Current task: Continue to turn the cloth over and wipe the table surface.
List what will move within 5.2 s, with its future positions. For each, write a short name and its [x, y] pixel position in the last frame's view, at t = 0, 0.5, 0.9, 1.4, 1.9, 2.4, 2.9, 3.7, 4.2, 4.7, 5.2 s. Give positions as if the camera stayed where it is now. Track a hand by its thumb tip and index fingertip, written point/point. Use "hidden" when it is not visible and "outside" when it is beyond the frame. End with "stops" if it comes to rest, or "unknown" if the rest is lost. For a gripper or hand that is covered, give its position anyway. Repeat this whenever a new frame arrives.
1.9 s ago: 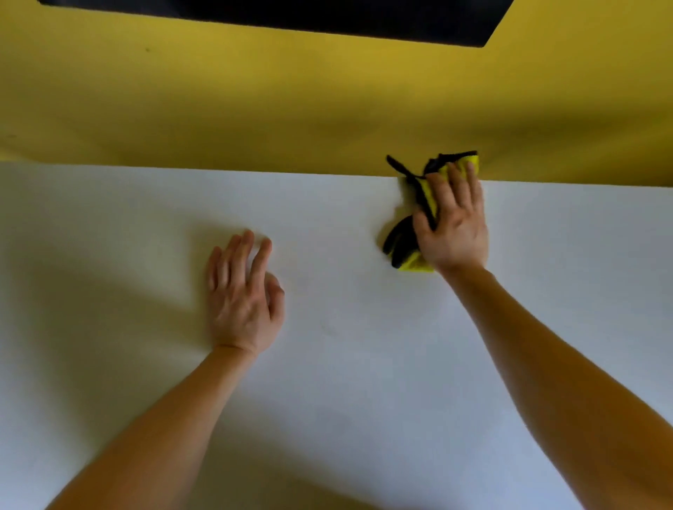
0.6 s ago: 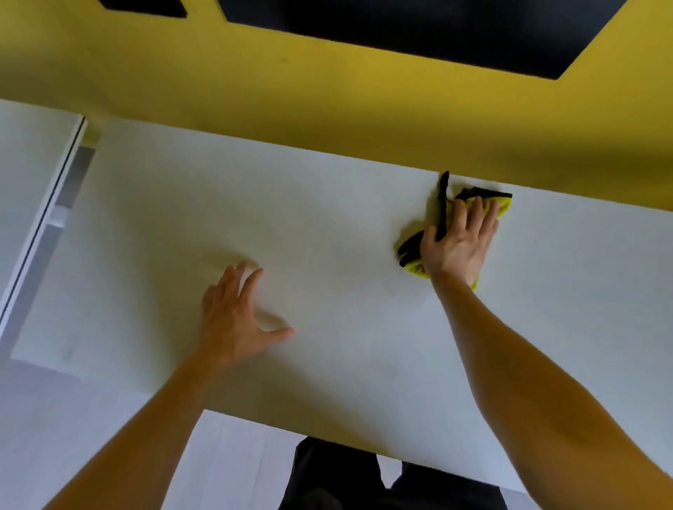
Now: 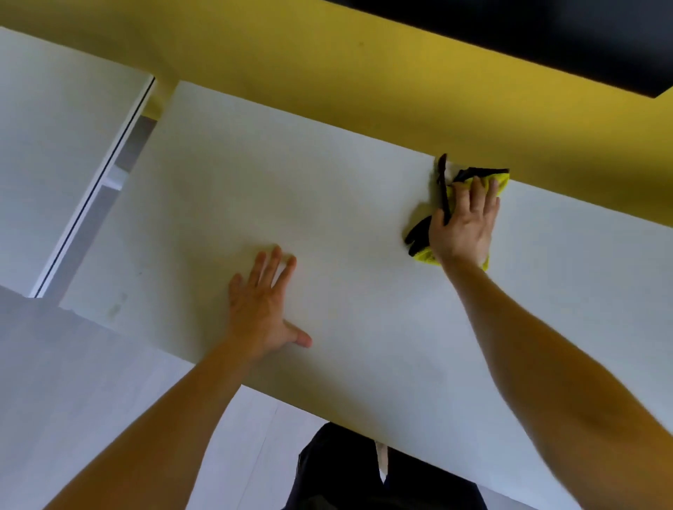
yellow cloth with black trim: [457, 216] [531, 315] [400, 366] [399, 390] [532, 426] [652, 451] [671, 399] [578, 294] [589, 256] [620, 251] [664, 274]
left hand: [319, 339]/[292, 249] [319, 343]/[291, 250] [323, 353]/[333, 270] [344, 406]/[387, 315] [425, 380]/[436, 321] [509, 335]/[575, 256] [514, 336]/[583, 259] [535, 298]/[549, 209] [536, 300]/[540, 199] [538, 295]/[533, 199] [483, 299]/[491, 210]
right hand: [438, 212]/[455, 189] [515, 312]/[536, 285] [390, 371]/[396, 334] [381, 394]/[390, 356] [519, 399]/[537, 386] [661, 432]/outside outside [573, 277]/[592, 249] [587, 248]/[613, 218] [626, 245]/[649, 225] [665, 266]/outside

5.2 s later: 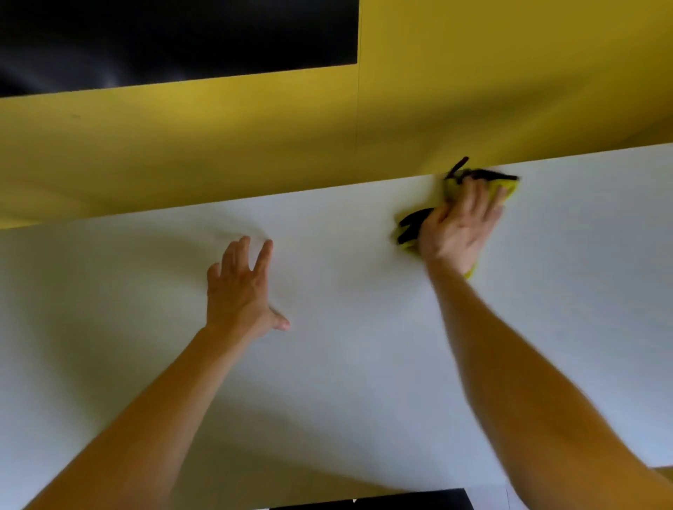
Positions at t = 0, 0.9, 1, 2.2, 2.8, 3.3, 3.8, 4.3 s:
yellow cloth with black trim: [452, 216] [410, 312] [490, 317] [634, 377] [583, 321] [493, 353] [504, 355] [570, 401]
left hand: [300, 323]/[268, 235] [287, 325]/[273, 253] [284, 324]/[292, 260] [415, 374]/[438, 282] [417, 369]/[442, 278] [445, 373]/[432, 343] [474, 392]/[447, 338] [503, 318]/[493, 322]
right hand: [445, 211]/[467, 182] [407, 312]/[413, 277] [483, 315]/[509, 286] [611, 370]/[646, 346] [560, 315]/[592, 290] [540, 392]/[546, 370] [547, 408]/[562, 386] [665, 399]/[672, 397]

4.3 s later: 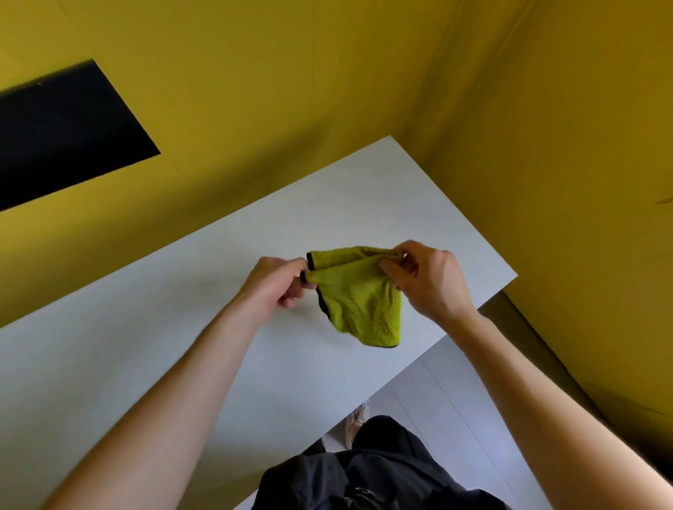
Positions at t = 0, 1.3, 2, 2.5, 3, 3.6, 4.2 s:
yellow cloth with black trim: [357, 292] [308, 229] [318, 209] [309, 214] [327, 216] [375, 204] [387, 176]
left hand: [306, 265]/[305, 272] [279, 259]/[261, 235] [279, 261]/[262, 237] [281, 261]/[263, 236] [299, 217]/[287, 205] [317, 220]/[305, 201] [318, 219]/[305, 201]
right hand: [385, 261]/[392, 259] [290, 240]/[281, 213] [305, 220]/[297, 192] [291, 222]/[278, 196] [309, 222]/[298, 197] [354, 206]/[353, 178] [363, 166]/[376, 147]

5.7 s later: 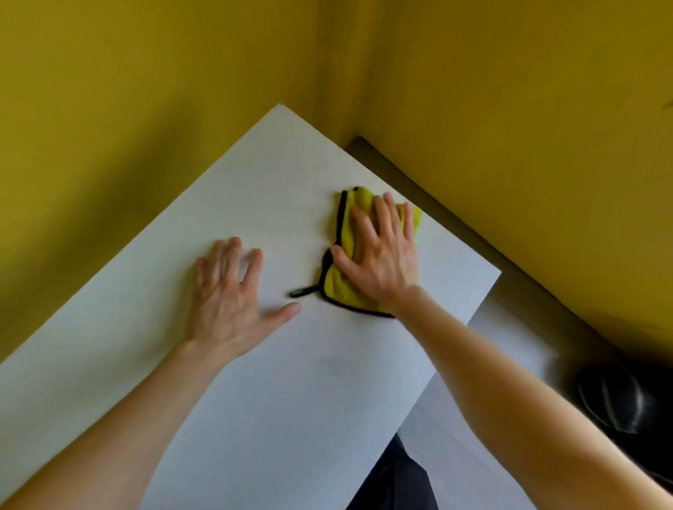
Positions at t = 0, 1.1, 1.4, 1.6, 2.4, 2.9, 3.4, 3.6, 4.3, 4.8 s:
yellow cloth with black trim: [368, 252] [448, 288] [404, 339] [468, 285] [296, 416] [296, 275] [260, 268] [186, 320] [284, 238] [346, 200]
left hand: [298, 302]/[254, 249] [302, 372]/[304, 266] [304, 384]/[305, 268] [303, 382]/[306, 266] [245, 419]/[228, 315] outside/[62, 454] outside/[25, 497] outside/[20, 505] [169, 453]/[108, 403] [293, 269]/[246, 172]
right hand: [335, 244]/[359, 210] [413, 276]/[446, 245] [370, 332]/[391, 286] [439, 266]/[474, 240] [260, 453]/[250, 384] [254, 290]/[277, 239] [225, 281]/[234, 231] [147, 338]/[162, 281] [252, 244]/[257, 201] [324, 194]/[349, 153]

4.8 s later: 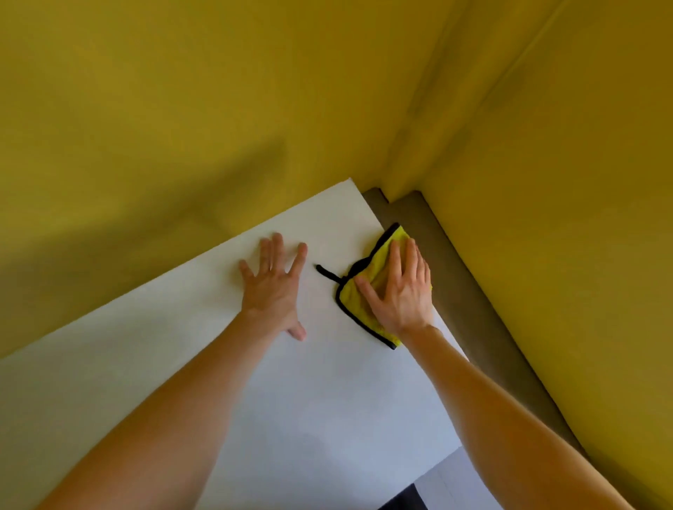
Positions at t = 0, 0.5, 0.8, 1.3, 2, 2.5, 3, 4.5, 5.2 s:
yellow cloth with black trim: [381, 286] [352, 239] [350, 229] [392, 298] [411, 322] [451, 387] [387, 282] [462, 396] [439, 423]
left hand: [310, 337]/[300, 237] [311, 336]/[303, 235] [311, 337]/[303, 234] [313, 338]/[304, 234] [367, 381]/[356, 286] [376, 399]/[353, 297] [376, 396]/[354, 294] [366, 387]/[356, 304] [361, 421]/[375, 384]
right hand: [362, 276]/[398, 242] [351, 216]/[372, 214] [341, 205]/[364, 202] [388, 270]/[407, 265] [403, 297]/[420, 283] [451, 360]/[463, 350] [387, 266]/[402, 258] [466, 368]/[474, 375] [453, 412]/[502, 421]

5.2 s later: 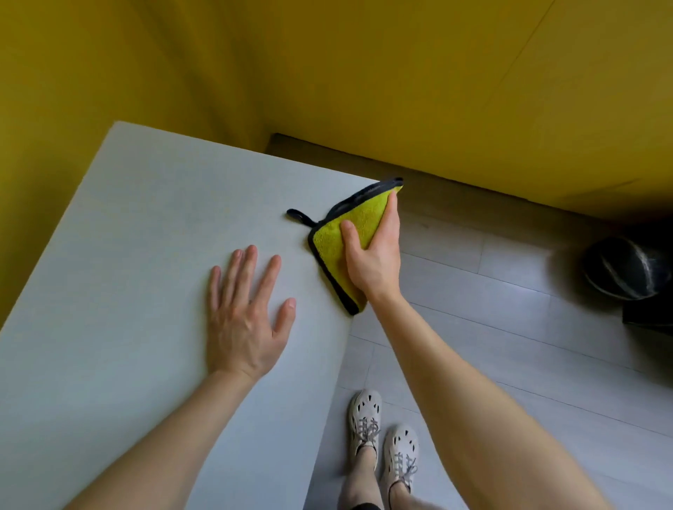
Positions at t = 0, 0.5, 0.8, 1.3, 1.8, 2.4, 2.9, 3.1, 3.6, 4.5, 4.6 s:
yellow cloth with black trim: [353, 240] [352, 252] [329, 339] [319, 359] [314, 411] [299, 463] outside [297, 450] outside outside outside
left hand: [285, 295]/[269, 255] [274, 290]/[269, 254] [273, 289]/[269, 254] [274, 288]/[269, 255] [273, 287]/[269, 256] [268, 363]/[267, 331] outside/[217, 497] outside/[218, 498] outside/[216, 501] outside/[219, 502] outside/[216, 501]
right hand: [349, 218]/[396, 191] [338, 238]/[380, 199] [317, 320]/[356, 272] [308, 345]/[338, 297] [297, 390]/[335, 338] [288, 443]/[317, 389] outside/[286, 505] [271, 440]/[320, 389] outside [273, 502]/[303, 458] outside

